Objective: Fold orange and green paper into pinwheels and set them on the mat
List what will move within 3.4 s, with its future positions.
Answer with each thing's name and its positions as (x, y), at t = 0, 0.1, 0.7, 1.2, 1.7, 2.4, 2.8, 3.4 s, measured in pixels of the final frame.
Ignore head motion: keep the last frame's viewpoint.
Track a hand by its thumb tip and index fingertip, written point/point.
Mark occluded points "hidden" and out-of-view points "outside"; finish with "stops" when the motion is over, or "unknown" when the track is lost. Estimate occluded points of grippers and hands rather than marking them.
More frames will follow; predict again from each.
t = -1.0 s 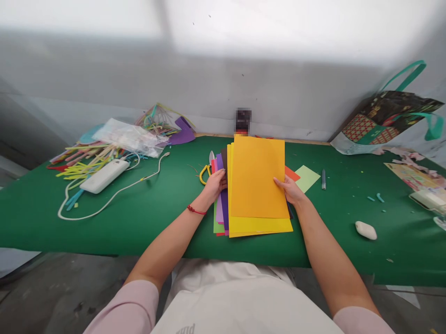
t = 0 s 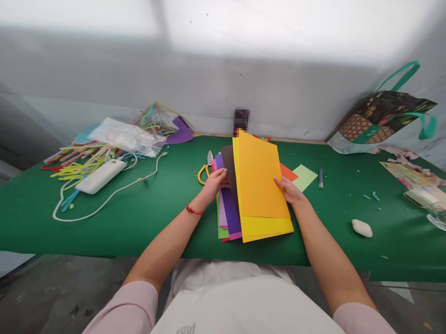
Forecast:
stack of colored paper with orange top sheet: (258, 186) (258, 185) (255, 182) (256, 180) (256, 181) (257, 180) (256, 179) (262, 178)
lilac and pink paper sheets: (222, 199) (221, 197) (220, 184) (221, 183) (222, 181) (223, 182) (224, 177) (227, 151)
left hand: (231, 170)/(227, 175) (226, 168)/(225, 171) (221, 167)/(219, 177) (224, 169)/(222, 159) (224, 166)/(224, 160) (226, 173)/(225, 164) (225, 170)/(224, 169) (216, 143)/(219, 140)
right hand: (272, 178)/(269, 173) (273, 178)/(269, 173) (274, 177)/(271, 171) (274, 177)/(272, 171) (274, 177)/(272, 171) (275, 176)/(273, 170) (274, 175)/(275, 171) (280, 174)/(281, 169)

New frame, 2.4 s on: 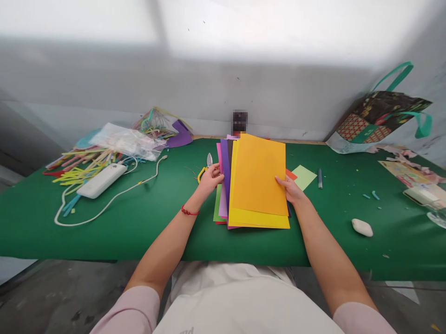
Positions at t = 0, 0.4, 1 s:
lilac and pink paper sheets: (223, 184) (224, 179) (226, 153)
left hand: (226, 175)/(225, 166) (224, 172)/(224, 171) (215, 145)/(218, 142)

